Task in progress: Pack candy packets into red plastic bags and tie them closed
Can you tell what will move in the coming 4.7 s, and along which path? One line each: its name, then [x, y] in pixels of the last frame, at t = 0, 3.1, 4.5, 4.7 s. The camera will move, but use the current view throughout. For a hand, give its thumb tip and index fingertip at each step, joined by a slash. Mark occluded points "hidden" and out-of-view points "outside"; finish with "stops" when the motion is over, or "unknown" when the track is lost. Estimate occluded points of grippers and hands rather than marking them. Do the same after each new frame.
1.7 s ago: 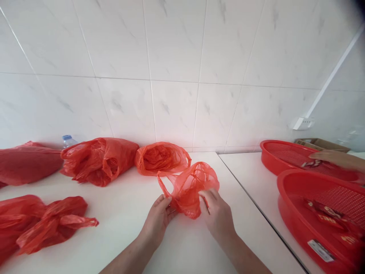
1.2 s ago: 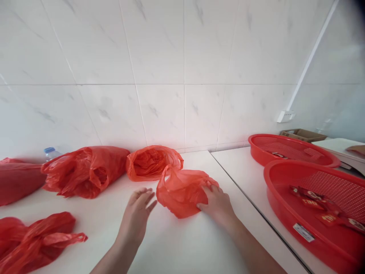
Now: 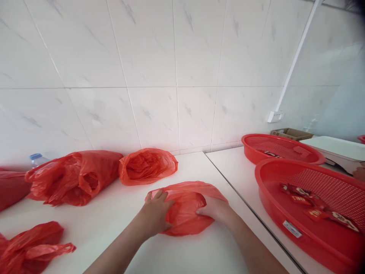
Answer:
red plastic bag: [186, 208] [180, 215] [176, 214] [176, 213]
handful of red candy packets: [301, 195] hidden [187, 211] [187, 211]
small bunch of red candy packets: [317, 213] [317, 213] hidden [269, 169]
left hand: [168, 223]/[176, 204] [156, 211]/[162, 197] [153, 213]/[160, 206] [153, 213]/[160, 206]

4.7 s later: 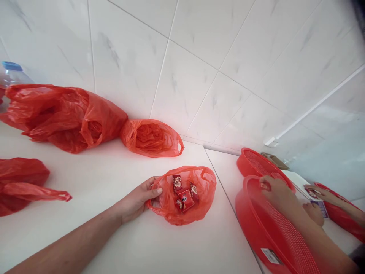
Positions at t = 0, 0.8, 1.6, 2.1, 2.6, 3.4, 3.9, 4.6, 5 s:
red plastic bag: [185, 196] [183, 196] [196, 191] [193, 191] [214, 195] [208, 193] [201, 197] [193, 196] [205, 201]
small bunch of red candy packets: [265, 185] [193, 189] hidden hidden hidden hidden hidden hidden hidden
left hand: [163, 189]/[168, 184] [161, 192]/[166, 184] [177, 140]/[172, 129] [181, 167]/[169, 139] [202, 140]/[197, 139] [197, 163]/[197, 171] [196, 168]/[198, 176] [177, 229]/[180, 240] [203, 224]/[211, 184]
right hand: [264, 186]/[259, 181] [203, 186]/[201, 186] [251, 163]/[251, 163] [248, 152]/[246, 159] [251, 153]/[233, 155] [226, 158]/[203, 159] [206, 166]/[201, 167] [199, 170]/[198, 167] [204, 167]/[202, 167]

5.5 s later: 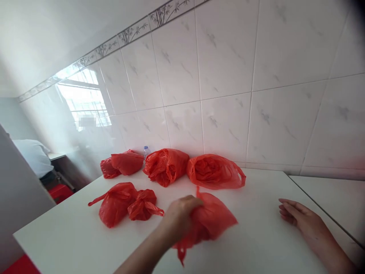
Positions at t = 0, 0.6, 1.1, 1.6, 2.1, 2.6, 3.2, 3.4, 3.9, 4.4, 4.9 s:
red plastic bag: [206, 219] [141, 179] stops
wide-open red plastic bag: [215, 171] [215, 171] [215, 171] [221, 176] [228, 182] [224, 180] [217, 174] [214, 174] [204, 178] stops
small crumpled red plastic bag bundle: hidden hidden hidden hidden hidden [224, 164] [278, 205] [269, 201] [262, 190] [268, 185] [256, 177]
red plastic bag: hidden hidden hidden hidden hidden [211, 154] [255, 168] [251, 172] [224, 164] [229, 208] [229, 206]
left hand: [193, 215]/[205, 209] [176, 195]/[180, 183] [213, 168]/[210, 163] unknown
right hand: [282, 205]/[280, 201] [274, 205]/[269, 203] [272, 203]/[266, 204] [275, 200]/[268, 201] [258, 196]/[255, 194] [243, 204]/[239, 200] [229, 207]/[231, 207] [230, 207]/[231, 209] [232, 201]/[237, 211] [264, 194]/[260, 186] [262, 193]/[260, 191]

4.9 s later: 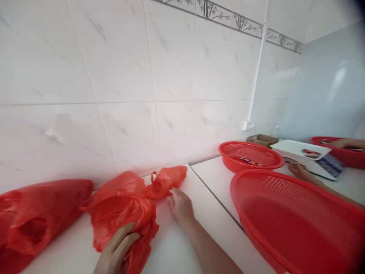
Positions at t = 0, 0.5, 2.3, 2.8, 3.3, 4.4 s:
small crumpled red plastic bag bundle: [168, 181] [161, 178] stops
red plastic bag: [141, 232] [156, 218] [155, 238] [155, 256] [162, 224] [146, 247]
left hand: [132, 243]/[141, 234] [153, 248]/[150, 217] [131, 262]/[132, 256] [115, 252]/[131, 240] [116, 263]/[115, 246] [116, 265]/[113, 236]
right hand: [171, 196]/[170, 194] [169, 200]/[168, 204] [175, 225]/[175, 224] [156, 237]/[149, 241] [166, 238]/[166, 240] outside/[121, 264]

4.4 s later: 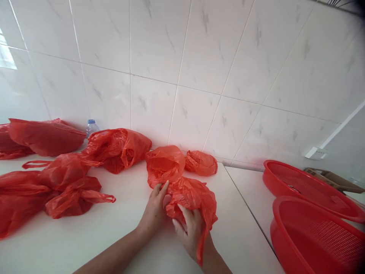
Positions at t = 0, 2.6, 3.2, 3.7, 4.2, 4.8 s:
red plastic bag: [193, 202] [201, 216] [203, 216] [200, 212] [198, 214] [200, 209]
left hand: [172, 200]/[171, 182] [202, 209]/[198, 209] [193, 207]/[202, 205] [189, 206]/[198, 193] [184, 216]/[191, 214] [176, 196]/[179, 185]
right hand: [177, 219]/[177, 202] [203, 219]/[202, 206] [213, 221]/[210, 208] [217, 199]/[212, 199] [204, 210]/[206, 198] [239, 195]/[232, 190]

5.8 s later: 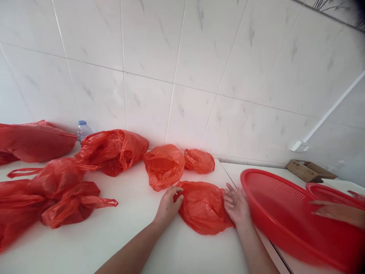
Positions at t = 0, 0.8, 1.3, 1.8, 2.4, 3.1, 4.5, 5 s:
red plastic bag: [204, 207] [203, 207] [204, 197] [204, 210] [201, 206] [195, 205] hidden [194, 203]
left hand: [180, 196]/[183, 192] [184, 197]/[183, 204] unknown
right hand: [236, 188]/[229, 186] [232, 188]/[226, 186] [229, 188]/[223, 186] [229, 190]/[222, 189] [228, 187]/[221, 185] [213, 183]/[208, 183] unknown

